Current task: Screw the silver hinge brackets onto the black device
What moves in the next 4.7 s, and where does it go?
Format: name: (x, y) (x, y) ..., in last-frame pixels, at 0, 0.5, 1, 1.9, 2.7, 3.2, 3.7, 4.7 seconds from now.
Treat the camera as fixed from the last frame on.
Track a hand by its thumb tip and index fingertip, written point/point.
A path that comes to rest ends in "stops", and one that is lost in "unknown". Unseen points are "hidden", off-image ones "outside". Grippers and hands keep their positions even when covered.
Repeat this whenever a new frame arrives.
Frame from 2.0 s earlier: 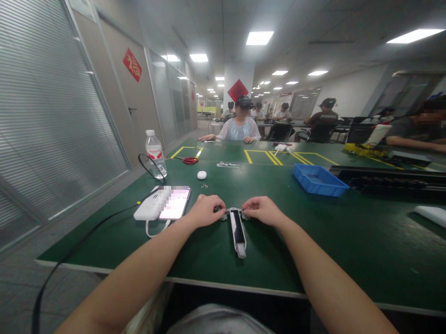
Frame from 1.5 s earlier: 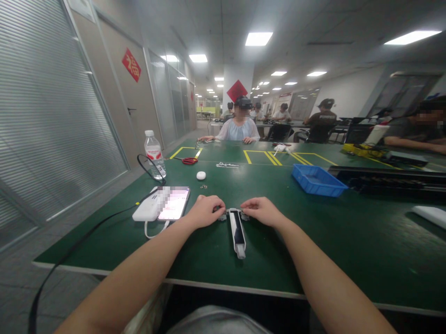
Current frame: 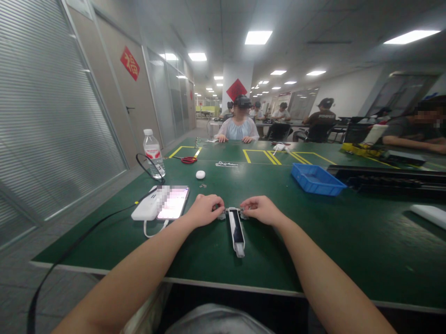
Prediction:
right hand: (245, 215)/(241, 209) (243, 214)/(242, 211) (244, 215)/(242, 210) (243, 214)/(241, 211) (245, 211)/(242, 208) (245, 211)/(243, 206) (245, 211)/(243, 207) (228, 208)/(238, 210)

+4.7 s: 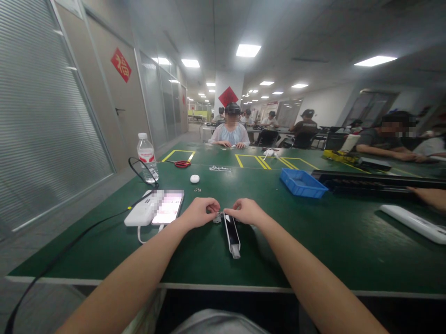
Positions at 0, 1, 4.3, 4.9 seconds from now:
black device with white frame: (232, 234) (233, 236) (403, 245) (400, 235)
left hand: (216, 215)/(219, 212) (207, 214)/(220, 207) (216, 210)/(218, 212) (217, 211)/(219, 213)
right hand: (224, 211)/(233, 213) (211, 217)/(226, 206) (395, 233)/(411, 249) unknown

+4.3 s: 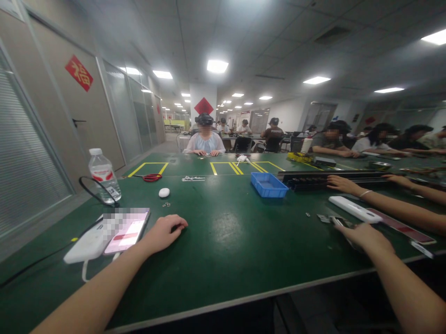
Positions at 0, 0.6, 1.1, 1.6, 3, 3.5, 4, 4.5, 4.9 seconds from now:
black device with white frame: (346, 232) (342, 224) (340, 217) (336, 213) (220, 232) (206, 240) stops
bunch of silver brackets and nuts: (323, 218) (323, 218) (323, 218) (323, 218) (323, 218) (323, 218) (309, 209) (265, 205) (198, 210)
left hand: (183, 227)/(187, 229) (183, 228)/(187, 229) (183, 229)/(187, 229) (183, 228)/(187, 230) (191, 229)/(197, 217) (199, 241)/(208, 229) (199, 244)/(208, 232) stops

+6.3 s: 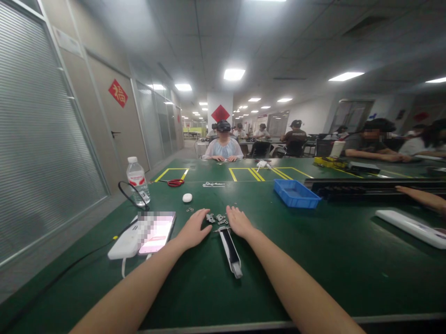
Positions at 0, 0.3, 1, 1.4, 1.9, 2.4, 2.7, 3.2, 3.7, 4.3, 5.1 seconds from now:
blue plastic tray: (296, 195) (296, 195) (296, 195) (296, 195) (295, 193) (289, 192) (274, 185) (222, 179) (204, 185) (242, 174) (306, 195)
left hand: (210, 226)/(211, 211) (216, 229)/(216, 212) (228, 224)/(230, 211) (222, 210)/(225, 206) (198, 210)/(195, 211) (194, 210)/(196, 214) (196, 210)/(201, 210) (199, 205)/(202, 201) (202, 205)/(196, 199) (200, 204)/(200, 203) (189, 203)/(196, 200)
right hand: (227, 208)/(228, 208) (229, 196)/(227, 198) (232, 200)/(225, 206) (250, 200)/(248, 201) (302, 192)/(305, 201) (289, 197)/(291, 196) (280, 195)/(284, 194) (230, 188)/(231, 185) (220, 197)/(223, 198) (244, 186)/(247, 187) (301, 202)/(300, 200)

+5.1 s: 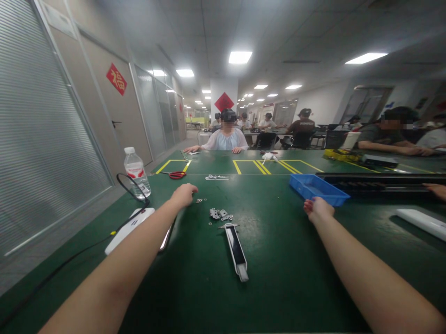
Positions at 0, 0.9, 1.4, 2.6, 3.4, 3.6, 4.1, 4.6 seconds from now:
white earbud case: hidden (190, 187) (189, 187) hidden (126, 201) (127, 205) stops
left hand: (190, 197)/(198, 194) (193, 197)/(197, 197) (292, 195)/(297, 187) (198, 188)/(196, 187) (130, 204)/(128, 197) (132, 210)/(128, 197) (213, 215)/(217, 205) (222, 222)/(228, 213)
right hand: (312, 199)/(311, 196) (274, 201)/(275, 197) (264, 206)/(262, 204) (265, 207)/(261, 206) (263, 208)/(260, 206) (260, 207)/(258, 205) (238, 216)/(239, 213) (231, 234)/(232, 230)

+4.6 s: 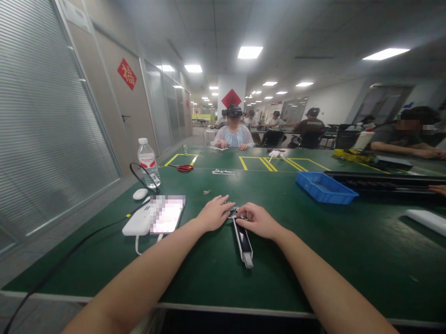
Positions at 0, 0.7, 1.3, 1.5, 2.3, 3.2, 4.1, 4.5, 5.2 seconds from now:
bunch of silver brackets and nuts: (233, 212) (230, 206) (230, 207) (230, 205) (223, 205) stops
left hand: (229, 212)/(235, 203) (219, 204)/(223, 199) (221, 206)/(228, 202) (224, 204)/(226, 206) (213, 209)/(216, 206) (216, 213)/(219, 214) (225, 213)/(227, 216) stops
right hand: (238, 222)/(239, 219) (239, 221)/(239, 218) (241, 212)/(240, 214) (242, 207)/(240, 213) (244, 208)/(243, 215) (241, 213)/(241, 216) (247, 219)/(242, 218) stops

